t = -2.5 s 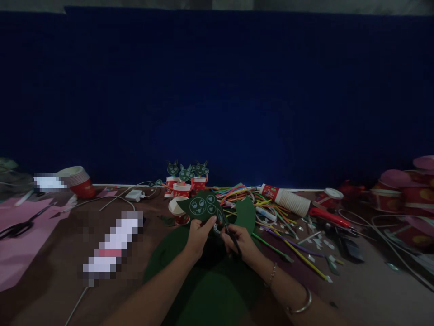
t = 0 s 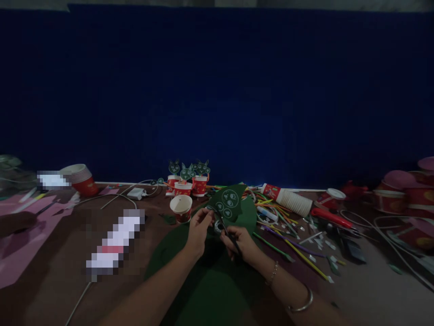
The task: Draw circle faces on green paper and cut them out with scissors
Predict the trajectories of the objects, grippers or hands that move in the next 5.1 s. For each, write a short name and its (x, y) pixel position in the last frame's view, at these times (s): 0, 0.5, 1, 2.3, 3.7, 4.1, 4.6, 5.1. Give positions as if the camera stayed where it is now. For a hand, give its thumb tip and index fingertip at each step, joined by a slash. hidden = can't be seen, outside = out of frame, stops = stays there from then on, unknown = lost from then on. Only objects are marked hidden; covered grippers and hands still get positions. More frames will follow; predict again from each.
black-handled scissors: (225, 229) (226, 231) (227, 232) (227, 231) (229, 235) stops
green paper piece with drawn circle faces: (227, 203) (232, 207) (233, 208) (235, 213) (236, 218) stops
left hand: (214, 213)/(212, 216) (217, 216)/(215, 221) (217, 216)/(214, 221) (216, 215)/(213, 223) (216, 218)/(211, 225) stops
right hand: (218, 237)/(223, 242) (219, 236)/(221, 239) (219, 236)/(223, 241) (219, 237)/(224, 242) (220, 238)/(225, 243) (221, 239)/(226, 244) (224, 239)/(235, 254) (224, 240)/(222, 244)

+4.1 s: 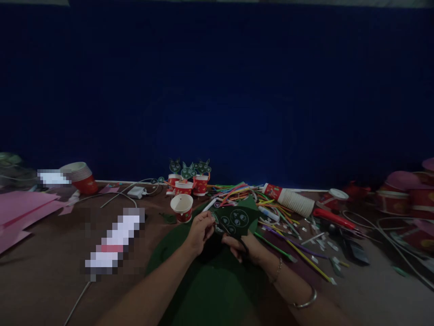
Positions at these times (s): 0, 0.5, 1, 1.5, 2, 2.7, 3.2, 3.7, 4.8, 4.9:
black-handled scissors: (231, 236) (233, 236) (233, 237) (234, 237) (234, 238) (247, 226) (252, 224) (244, 222) (227, 227) (227, 228)
green paper piece with drawn circle faces: (236, 218) (236, 219) (236, 221) (235, 219) (233, 222) (236, 209) (242, 208) (231, 211) (202, 200) (198, 202)
small green circle face cutout: hidden hidden hidden hidden hidden (216, 223) (216, 232) hidden hidden hidden
left hand: (216, 218)/(209, 224) (214, 220)/(209, 223) (214, 221)/(209, 223) (215, 220)/(209, 223) (214, 221)/(209, 223) (216, 224)/(213, 226) (220, 240)/(226, 237) (221, 222)/(219, 217) (204, 205)/(203, 213) (201, 204)/(202, 213)
right hand: (222, 239)/(226, 244) (225, 239)/(237, 255) (225, 240)/(223, 244) (225, 240)/(226, 244) (224, 242)/(227, 245) (238, 219)/(241, 223) (240, 218)/(244, 226) (234, 221)/(238, 226) (221, 240)/(223, 242) (223, 238)/(223, 241)

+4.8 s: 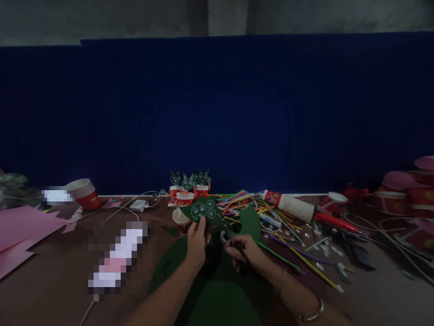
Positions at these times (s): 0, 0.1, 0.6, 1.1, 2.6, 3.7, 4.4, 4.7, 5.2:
black-handled scissors: (230, 237) (230, 238) (231, 239) (230, 245) (231, 244) (233, 244) (243, 236) (251, 230) (241, 231)
green paper piece with drawn circle faces: (204, 211) (200, 212) (207, 214) (213, 213) (216, 214) (220, 216) (210, 212) (230, 224) (215, 208)
left hand: (206, 216)/(206, 224) (203, 215)/(204, 224) (206, 218)/(205, 227) (212, 219)/(211, 220) (217, 222)/(216, 220) (221, 225)/(219, 223) (209, 220)/(208, 217) (224, 227)/(222, 224) (212, 218)/(208, 225)
right hand: (224, 251)/(227, 253) (226, 249)/(227, 252) (225, 248)/(228, 252) (224, 254)/(226, 257) (223, 248)/(228, 252) (223, 248)/(229, 250) (231, 237)/(232, 235) (242, 225)/(244, 229) (232, 233)/(233, 236)

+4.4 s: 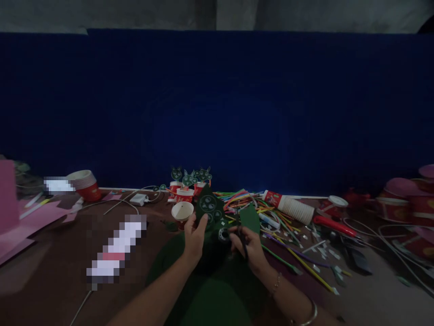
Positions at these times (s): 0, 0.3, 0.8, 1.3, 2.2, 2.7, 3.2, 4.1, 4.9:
black-handled scissors: (241, 234) (250, 229) (240, 229) (230, 240) (231, 238) (232, 238) (232, 237) (232, 240) (231, 242)
green paper piece with drawn circle faces: (210, 208) (229, 222) (215, 205) (221, 211) (225, 214) (227, 217) (228, 218) (229, 221) (226, 224)
left hand: (208, 216)/(207, 214) (222, 224)/(220, 221) (211, 215)/(207, 222) (215, 218)/(213, 222) (218, 220)/(215, 224) (219, 223)/(216, 225) (219, 220)/(215, 226) (222, 225)/(214, 232) (219, 229)/(221, 238)
right hand: (230, 234)/(230, 233) (241, 223)/(242, 227) (230, 230)/(231, 233) (222, 245)/(225, 248) (223, 242)/(226, 246) (224, 242)/(227, 247) (225, 240)/(228, 245) (225, 244)/(232, 256) (224, 246)/(225, 254)

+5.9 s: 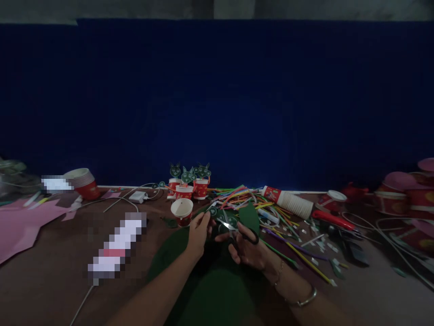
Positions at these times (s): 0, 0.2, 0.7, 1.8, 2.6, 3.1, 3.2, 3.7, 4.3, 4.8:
small green circle face cutout: (212, 213) (213, 214) (220, 218) (220, 217) (221, 220) stops
left hand: (212, 211)/(211, 222) (211, 211)/(210, 220) (223, 220)/(217, 223) stops
right hand: (236, 222)/(222, 241) (230, 228)/(219, 239) (222, 234)/(223, 237) (222, 238)/(224, 242) stops

